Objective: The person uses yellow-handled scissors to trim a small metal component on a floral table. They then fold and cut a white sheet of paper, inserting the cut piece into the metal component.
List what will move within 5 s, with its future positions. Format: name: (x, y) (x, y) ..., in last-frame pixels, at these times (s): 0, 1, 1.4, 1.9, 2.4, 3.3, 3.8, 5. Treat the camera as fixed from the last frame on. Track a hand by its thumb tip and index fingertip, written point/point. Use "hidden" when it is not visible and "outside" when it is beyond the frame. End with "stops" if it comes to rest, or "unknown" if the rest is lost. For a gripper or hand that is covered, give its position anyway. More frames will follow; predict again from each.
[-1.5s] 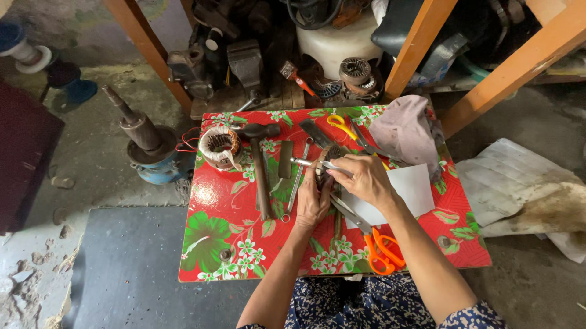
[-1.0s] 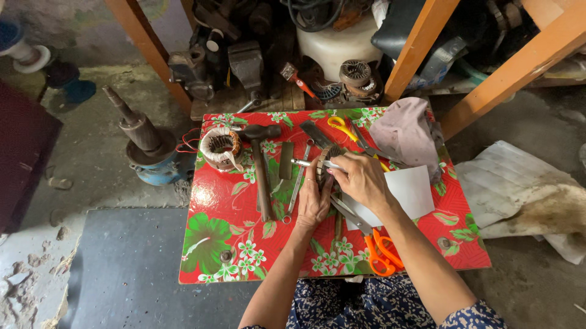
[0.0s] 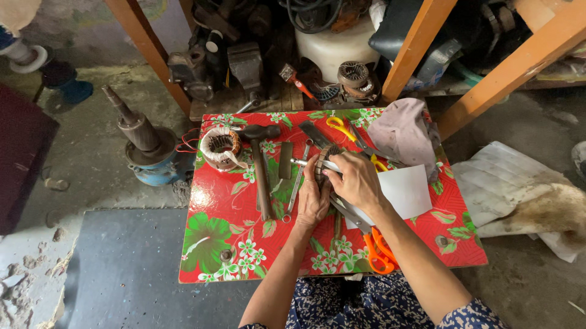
slotted metal motor core with shaft: (323, 166) (325, 166) (327, 165) (326, 165) (337, 165) (341, 165) (340, 166) (328, 165)
narrow white paper strip: (331, 166) (345, 172) (347, 170) (336, 161) (353, 163) (351, 164) (354, 166) (346, 159)
left hand: (326, 181)/(313, 154) (330, 175)/(318, 157) (329, 176)/(317, 160) (338, 182)/(322, 159) (343, 189)/(330, 160) (345, 190)/(332, 161) (344, 190)/(332, 157) (338, 183)/(308, 153)
right hand: (326, 170)/(332, 163) (369, 172)/(368, 161) (330, 178)/(352, 147) (331, 165)/(335, 157) (347, 169)/(348, 157) (349, 166)/(350, 163) (348, 171)/(349, 159) (344, 173)/(350, 153)

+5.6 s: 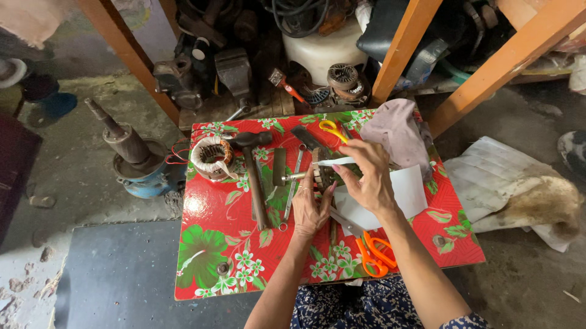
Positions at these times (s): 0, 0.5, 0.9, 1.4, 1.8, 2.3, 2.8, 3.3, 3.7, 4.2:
narrow white paper strip: (336, 162) (324, 162) (339, 160) (349, 161) (349, 160) (349, 160) (356, 163) (377, 178) (373, 181) (360, 192)
left hand: (334, 186)/(310, 162) (333, 186)/(311, 163) (335, 184)/(312, 163) (330, 187)/(310, 164) (328, 188)/(311, 163) (328, 188)/(311, 165) (329, 188)/(311, 164) (336, 188)/(339, 187) (341, 191)/(344, 193) (332, 200)/(333, 206)
right hand: (337, 166)/(344, 148) (329, 170)/(329, 161) (359, 151)/(374, 144) (326, 160)/(327, 167) (325, 162)/(330, 165) (325, 163)/(332, 166) (339, 166)/(346, 169) (355, 187)/(360, 190) (353, 193)/(356, 197) (342, 207)/(344, 206)

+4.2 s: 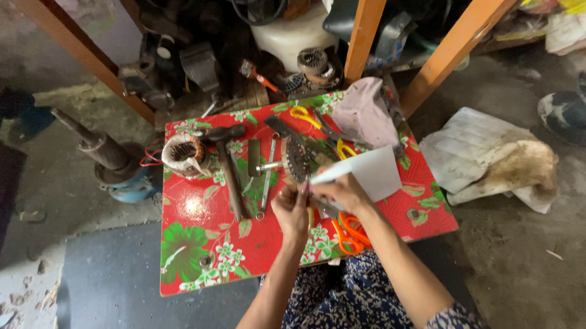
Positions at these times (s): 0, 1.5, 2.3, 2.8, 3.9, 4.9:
narrow white paper strip: (331, 173) (330, 156) (341, 164) (339, 169) (340, 174) (338, 176)
orange-handled scissors: (337, 217) (359, 237) (343, 214) (339, 213) (338, 216) (340, 222)
left hand: (306, 184)/(308, 190) (305, 167)/(307, 168) (313, 174)/(318, 176) (313, 178)/(316, 181) (315, 181)/(317, 185) (315, 182)/(318, 187)
right hand: (314, 190)/(316, 188) (380, 253)/(370, 228) (348, 232)/(345, 220) (346, 231)/(341, 221) (346, 233)/(341, 226) (350, 236)/(345, 228)

